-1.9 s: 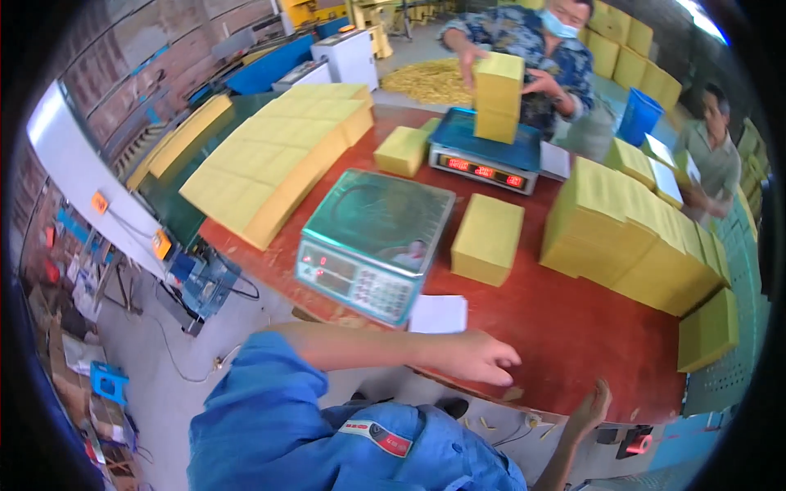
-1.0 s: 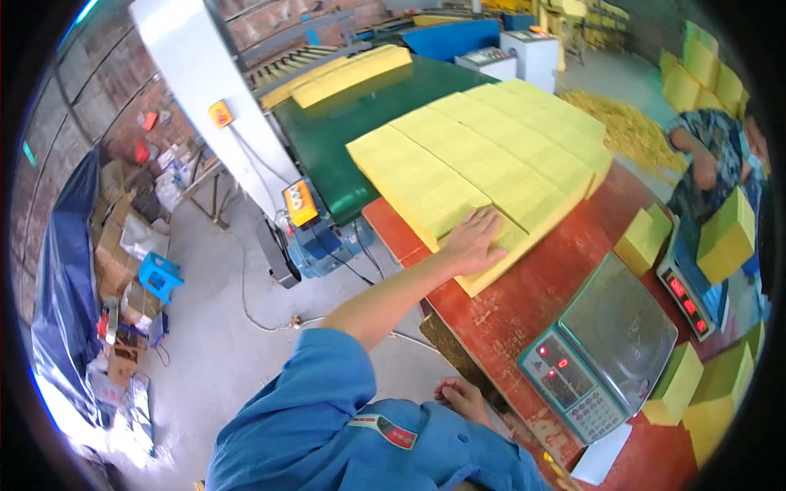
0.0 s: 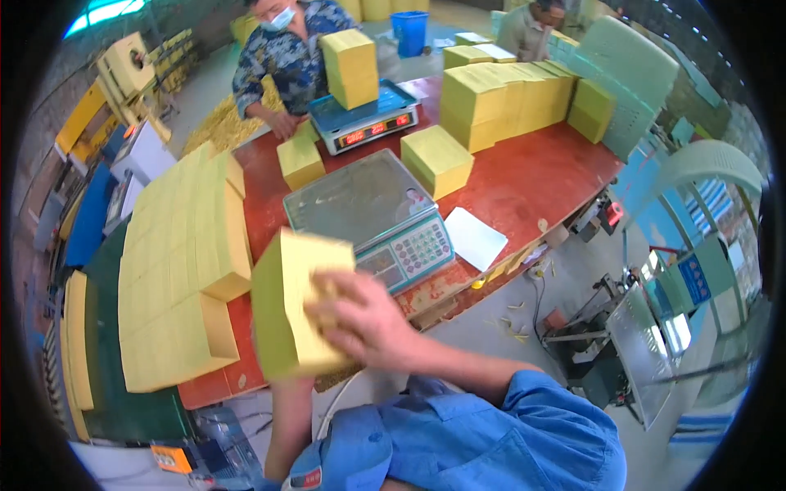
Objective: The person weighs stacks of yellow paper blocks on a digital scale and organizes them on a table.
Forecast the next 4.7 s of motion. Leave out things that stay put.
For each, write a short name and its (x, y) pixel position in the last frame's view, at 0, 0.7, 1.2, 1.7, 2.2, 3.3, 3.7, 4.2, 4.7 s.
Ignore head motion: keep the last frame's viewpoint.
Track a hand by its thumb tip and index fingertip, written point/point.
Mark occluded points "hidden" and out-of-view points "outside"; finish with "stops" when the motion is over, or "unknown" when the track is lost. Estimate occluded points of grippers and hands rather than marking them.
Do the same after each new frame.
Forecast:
yellow paper block: (301, 304) (348, 185) (336, 197) (336, 197) (336, 197) (336, 197) (336, 197) (336, 197) (366, 219)
yellow paper block: (227, 254) (227, 254) (236, 257) (284, 328) (285, 339) (329, 148) (338, 142) (343, 146) (336, 147)
left hand: (270, 315)/(286, 288) (340, 255)/(368, 238) (245, 246)/(213, 243) (294, 359)/(287, 314) (293, 382)/(312, 373) (288, 150)/(312, 156) (307, 129)/(320, 145) (304, 138)/(316, 157) (311, 182)/(320, 177)
right hand: (332, 331)/(319, 305) (363, 181)/(345, 167) (368, 196)/(348, 178) (300, 315)/(283, 292) (294, 319)/(302, 310) (372, 124)/(359, 137) (370, 130)/(363, 141) (372, 135)/(365, 147) (375, 135)/(357, 142)

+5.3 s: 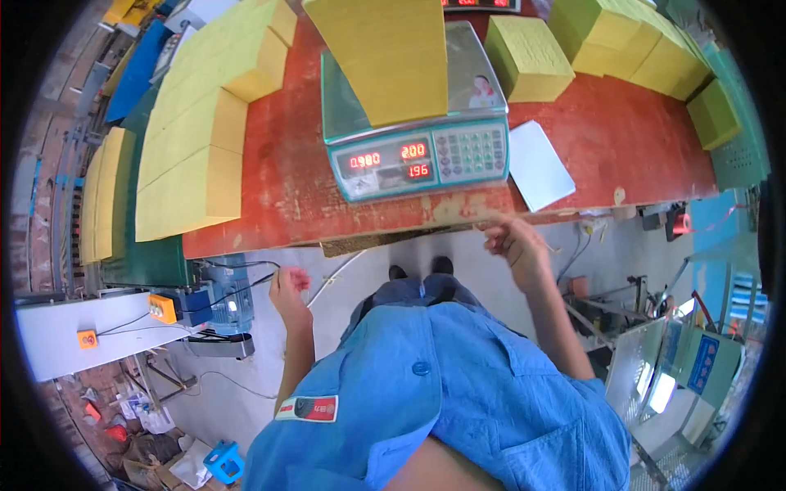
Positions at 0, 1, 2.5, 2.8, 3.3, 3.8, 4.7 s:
thin sheaf of yellow paper: hidden hidden (353, 9) (361, 10) (350, 8) (297, 183) (281, 217)
left hand: (285, 269)/(297, 271) (291, 264)/(302, 266) (363, 31)/(362, 26) (372, 37)/(371, 27) (350, 27)/(349, 26) (299, 215)/(296, 213) (266, 232)/(267, 215)
right hand: (512, 224)/(494, 219) (424, 304)/(414, 297) (606, 185)/(608, 173) (615, 196)/(620, 191) (603, 191)/(607, 175) (596, 180)/(597, 167) (313, 217)/(298, 207)

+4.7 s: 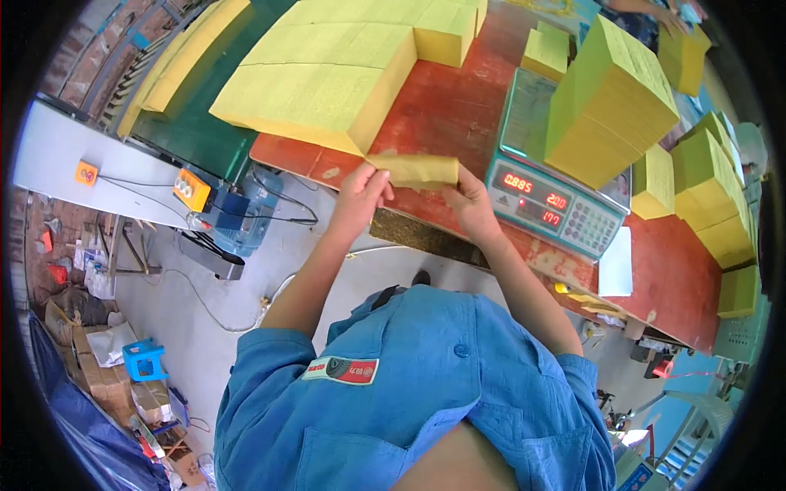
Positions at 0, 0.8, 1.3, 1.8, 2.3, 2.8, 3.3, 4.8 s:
yellow paper block: (587, 147) (587, 147) (587, 147) (587, 147) (587, 147) (587, 147) (587, 147) (536, 168)
yellow paper block: (620, 86) (620, 86) (620, 86) (620, 86) (620, 86) (620, 86) (620, 86) (577, 102)
thin sheaf of yellow paper: (414, 171) (499, 88) (624, 50) (619, 53) (625, 58) hidden hidden (553, 64)
left hand: (385, 175)/(391, 159) (439, 72)/(429, 85) (599, 20)/(589, 27) (596, 25)/(587, 35) (586, 29)/(580, 45) (376, 191)/(374, 204) (368, 197)/(367, 211) (568, 54)/(561, 73)
right hand: (442, 190)/(434, 172) (540, 137)/(548, 118) (660, 63)/(655, 52) (655, 68)/(653, 57) (662, 78)/(664, 68) (659, 282)/(663, 274) (650, 290)/(654, 284) (601, 123)/(574, 121)

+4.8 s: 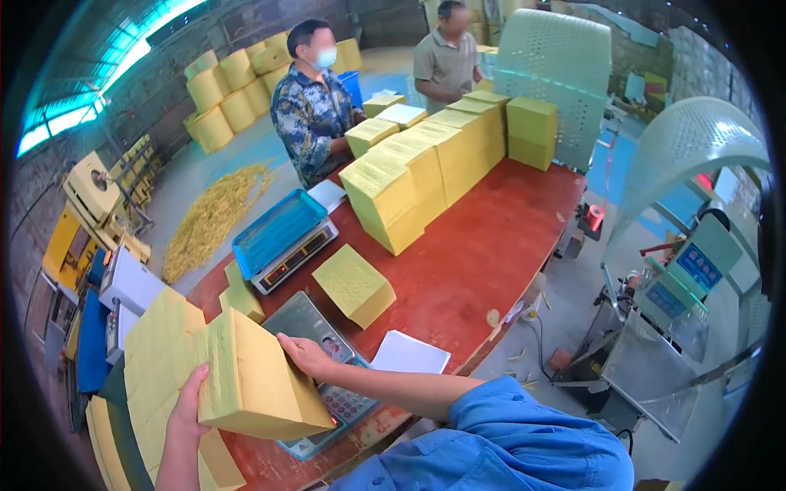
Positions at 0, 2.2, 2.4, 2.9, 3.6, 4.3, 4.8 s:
yellow paper block: (298, 405) (521, 179) (529, 180) (523, 161) stops
yellow paper block: (243, 374) (508, 137) (518, 139) (527, 130) stops
thin sheaf of yellow paper: (219, 365) (503, 123) (517, 126) hidden hidden hidden hidden
left hand: (205, 368)/(225, 365) (506, 124)/(498, 143) (516, 121)/(508, 142) (504, 258)/(508, 266) (207, 484)/(215, 482) (183, 358)/(179, 355) (214, 471)/(199, 459)
right hand: (281, 337)/(280, 348) (540, 222)/(538, 216) (543, 227)/(541, 222) (559, 217)/(555, 211) (318, 476)/(309, 477) (320, 478)/(306, 475) (316, 470)/(306, 468)

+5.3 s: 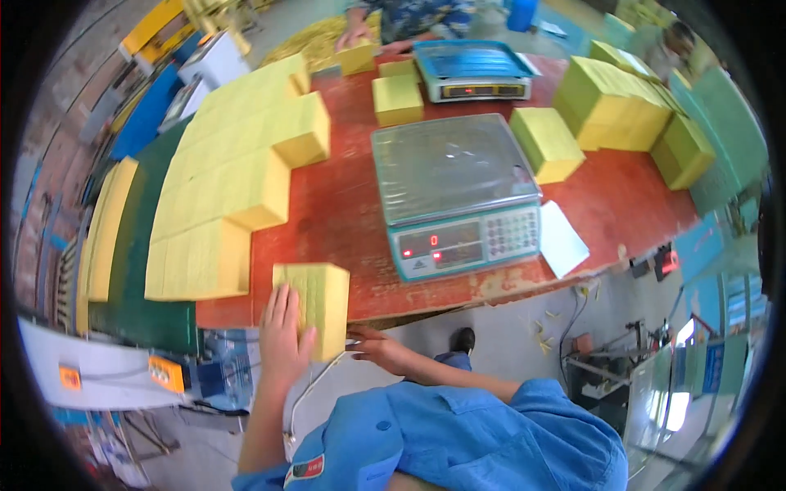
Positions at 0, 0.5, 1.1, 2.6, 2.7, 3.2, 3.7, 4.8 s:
yellow paper block: (312, 309) (320, 283) (459, 145) stops
yellow paper block: (257, 188) (257, 188) (257, 188) (322, 285) (320, 292) (318, 328) (341, 191) (448, 102)
left hand: (311, 331)/(292, 294) (287, 324)/(301, 290) (441, 180)/(475, 169) (265, 332)/(250, 307) (271, 340)/(285, 332) (311, 354)/(307, 334) (290, 242)/(300, 215) (414, 75)/(413, 95)
right hand: (356, 348)/(343, 334) (369, 324)/(363, 285) (472, 125)/(467, 116) (327, 278)/(333, 250) (329, 295)/(334, 262) (342, 328)/(342, 291) (440, 173)/(415, 159) (489, 109)/(474, 114)

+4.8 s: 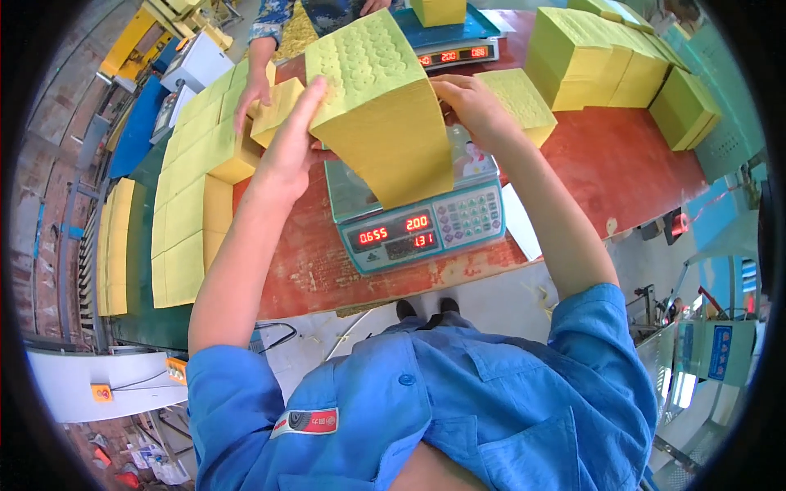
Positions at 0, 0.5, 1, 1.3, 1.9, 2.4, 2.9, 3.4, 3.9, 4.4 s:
yellow paper block: (375, 92) (378, 86) (384, 78) stops
thin sheaf of yellow paper: hidden hidden hidden hidden hidden hidden (344, 75) (356, 73) (343, 73) (312, 258)
left hand: (318, 80)/(340, 91) (344, 107)/(357, 97) (261, 220)/(265, 209) (285, 285)/(273, 273) (287, 288)/(277, 273) (275, 272)/(273, 263) (345, 99)/(342, 93) (363, 96)/(359, 90) (338, 84)/(341, 83) (309, 290)/(306, 288)
right hand: (431, 86)/(418, 94) (437, 78)/(415, 79) (547, 135)/(538, 121) (593, 201)/(592, 191) (588, 202)/(586, 192) (590, 202)/(592, 194) (600, 212)/(598, 203) (603, 213)/(600, 205) (598, 210)/(596, 202) (578, 219)/(574, 205)

